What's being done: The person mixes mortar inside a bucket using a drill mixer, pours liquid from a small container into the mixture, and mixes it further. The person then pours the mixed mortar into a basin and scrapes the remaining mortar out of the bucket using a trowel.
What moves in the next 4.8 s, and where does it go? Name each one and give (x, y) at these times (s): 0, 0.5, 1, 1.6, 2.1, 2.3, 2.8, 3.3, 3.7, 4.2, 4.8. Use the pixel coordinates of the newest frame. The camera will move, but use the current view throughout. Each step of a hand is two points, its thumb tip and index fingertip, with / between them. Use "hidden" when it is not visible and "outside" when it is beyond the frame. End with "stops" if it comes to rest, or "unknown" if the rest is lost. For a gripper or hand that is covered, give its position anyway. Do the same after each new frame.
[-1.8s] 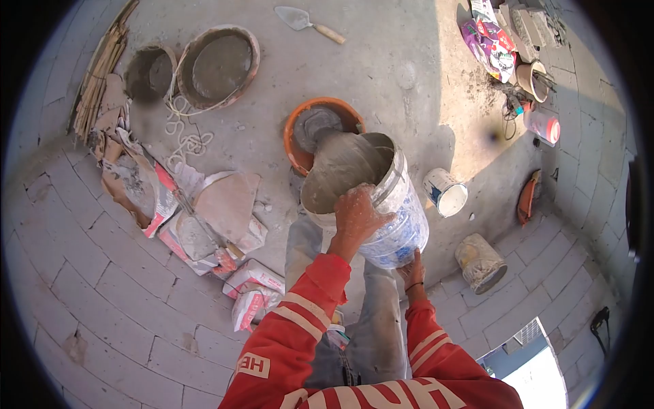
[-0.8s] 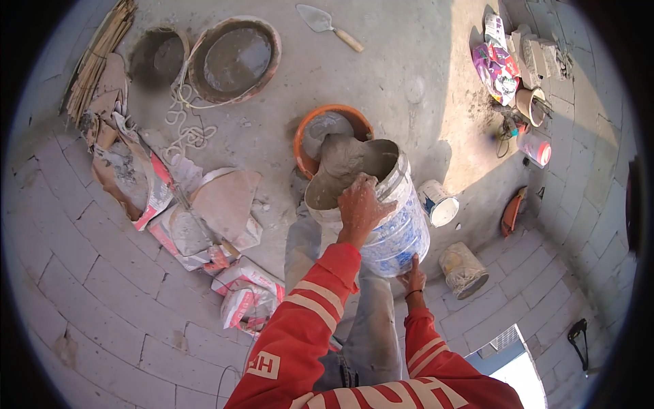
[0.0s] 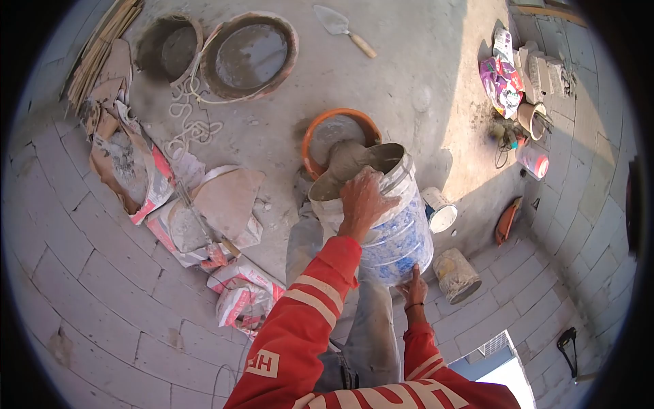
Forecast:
large white bucket with blue print: (375, 213) (377, 216) (389, 215) (382, 202) (382, 203) (389, 216) (374, 223) (363, 245) stops
left hand: (394, 195)/(380, 176) (393, 188)/(373, 170) (379, 174)/(361, 161) (353, 148)/(336, 140) (350, 149)/(334, 140) (371, 192)/(355, 175) (405, 284)/(406, 283) (364, 284)/(367, 275) (343, 281)/(331, 275) (320, 270)/(324, 267) (323, 279)/(320, 275)
right hand: (417, 265)/(408, 279) (422, 268)/(412, 285) (430, 272)/(431, 286) (421, 259)/(430, 271) (431, 257)/(427, 272) (445, 274)/(431, 275) (396, 258)/(382, 263) (426, 280)/(420, 283) (441, 252)/(443, 250) (439, 171)/(438, 166) (285, 266)/(288, 253)

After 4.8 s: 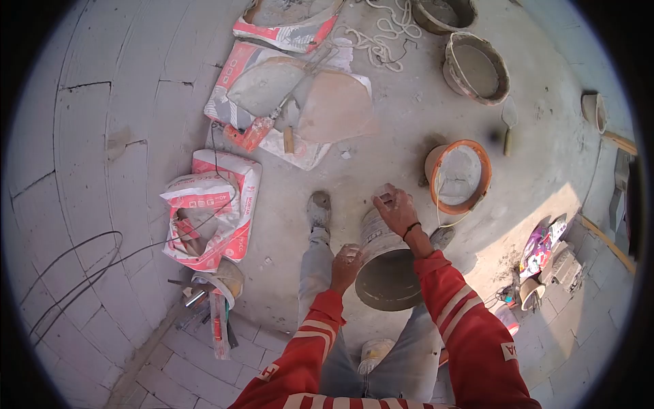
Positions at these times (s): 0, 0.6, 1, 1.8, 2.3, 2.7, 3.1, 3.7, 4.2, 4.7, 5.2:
mortar-covered trowel with wooden handle: (289, 123) (287, 116) (329, 173) (406, 234) (402, 240) (402, 245) (393, 264) (373, 248) (402, 255) (401, 245) (410, 237)
left hand: (359, 254)/(357, 248) (273, 256)/(273, 252) (300, 249)/(300, 244) (358, 249)/(356, 245) stops
right hand: (372, 200)/(380, 195) (282, 130)/(298, 130) (341, 214)/(351, 210) (405, 244)/(410, 237) (403, 252)/(407, 239) (406, 259)/(410, 248) (397, 276)/(397, 276) (373, 248)/(374, 251) (396, 278)/(404, 269) (399, 265)/(405, 255) (404, 261)/(411, 252)

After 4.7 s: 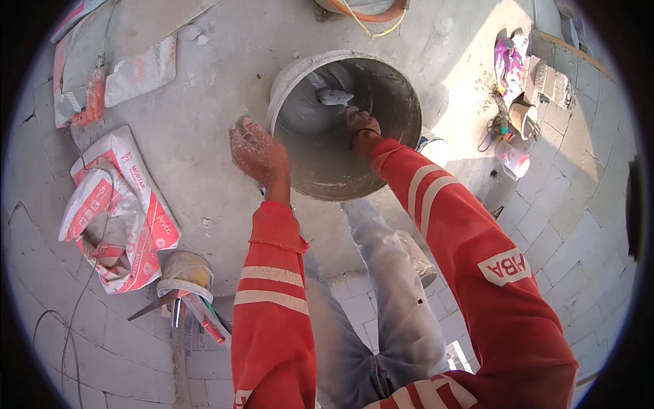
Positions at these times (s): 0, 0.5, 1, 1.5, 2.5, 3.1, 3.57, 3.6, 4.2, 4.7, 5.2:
mortar-covered trowel with wooden handle: (336, 99) (343, 82) (299, 114) (313, 137) (298, 150) (299, 118) (312, 141) (315, 139) (383, 171) (440, 183) (462, 194)
left hand: (248, 121)/(246, 122) (253, 122)/(246, 123) (251, 119)/(247, 120) (251, 119)/(242, 122) (249, 125)/(245, 123) (247, 128)/(245, 125) (248, 123)/(245, 120) (249, 125)/(246, 122) (248, 124)/(247, 121) (248, 122)/(244, 121) (243, 117)/(233, 117)
right hand: (350, 125)/(351, 109) (353, 118)/(355, 101) (315, 135)/(316, 123) (311, 155)/(315, 158) (304, 160)/(309, 157) (302, 135)/(304, 139) (311, 163)/(317, 158) (313, 171)/(318, 165) (413, 189)/(415, 180) (448, 225)/(453, 221) (472, 219)/(475, 222)

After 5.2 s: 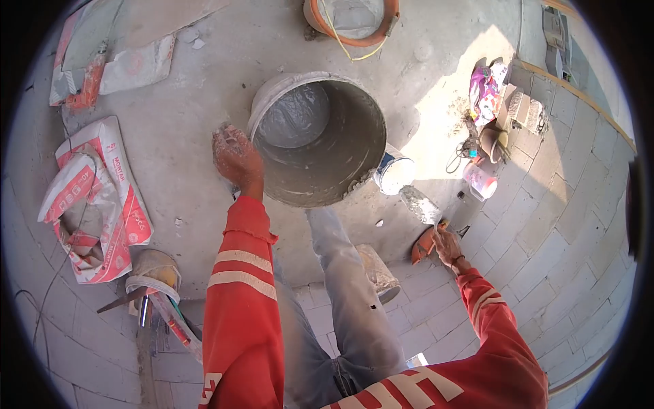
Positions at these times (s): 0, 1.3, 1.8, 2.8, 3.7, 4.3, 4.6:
mortar-covered trowel with wooden handle: (424, 209) (349, 195) (320, 150) (322, 123) (132, 40) (121, 43) (121, 43)
red drill mixer with metal paddle: (99, 57) (99, 57) (99, 57) (99, 57) (95, 55) hidden (338, 311)
left hand: (228, 122)/(219, 122) (237, 130)/(220, 136) (233, 126)/(223, 128) (159, 160)/(139, 153) (102, 68)/(93, 58) unknown
right hand: (432, 232)/(435, 235) (374, 227)/(373, 213) (315, 191)/(319, 188) (353, 211)/(366, 178) (115, 62)/(134, 46) unknown

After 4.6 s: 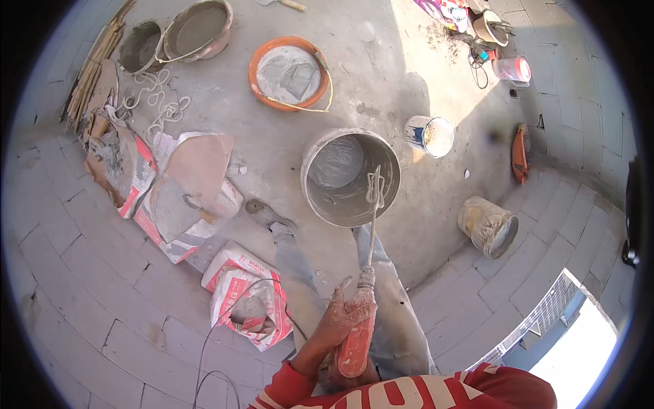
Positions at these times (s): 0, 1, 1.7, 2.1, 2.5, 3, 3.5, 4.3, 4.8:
red drill mixer with metal paddle: (366, 278) (352, 180) (369, 179) (365, 179) (371, 178) (383, 188) (377, 203) (361, 185) (352, 197)
left hand: (369, 308)/(351, 280) (350, 161)/(349, 169) (364, 159)/(365, 169) (358, 157)/(358, 164) (365, 157)/(364, 164) (380, 174)/(379, 183) (377, 188)/(375, 195) (356, 165)/(355, 172) (346, 180)/(346, 188)
right hand: (332, 371)/(335, 351) (360, 212)/(365, 205) (373, 209)/(376, 203) (367, 206)/(372, 202) (374, 206)/(379, 203) (387, 222)/(390, 216) (381, 235)/(384, 229) (362, 215)/(366, 210) (358, 229)/(361, 223)

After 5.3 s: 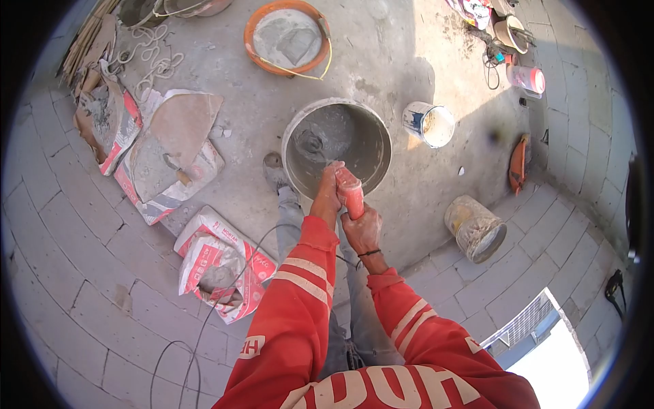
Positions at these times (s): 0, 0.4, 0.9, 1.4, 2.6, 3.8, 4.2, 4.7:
red drill mixer with metal paddle: (344, 181) (355, 179) (362, 154) (331, 161) (349, 155) (342, 174) (349, 160) (369, 161)
left hand: (338, 161)/(342, 172) (348, 158)/(350, 169) (355, 132)/(356, 140) (327, 143)/(325, 150) (345, 135)/(348, 147) (338, 157)/(340, 166) (344, 139)/(345, 149) (364, 140)/(364, 152)
right hand: (347, 214)/(352, 209) (356, 210)/(362, 206) (363, 187)/(369, 183) (337, 195)/(344, 193) (356, 189)/(363, 187) (353, 208)/(357, 202) (355, 193)/(361, 189) (372, 193)/(377, 190)

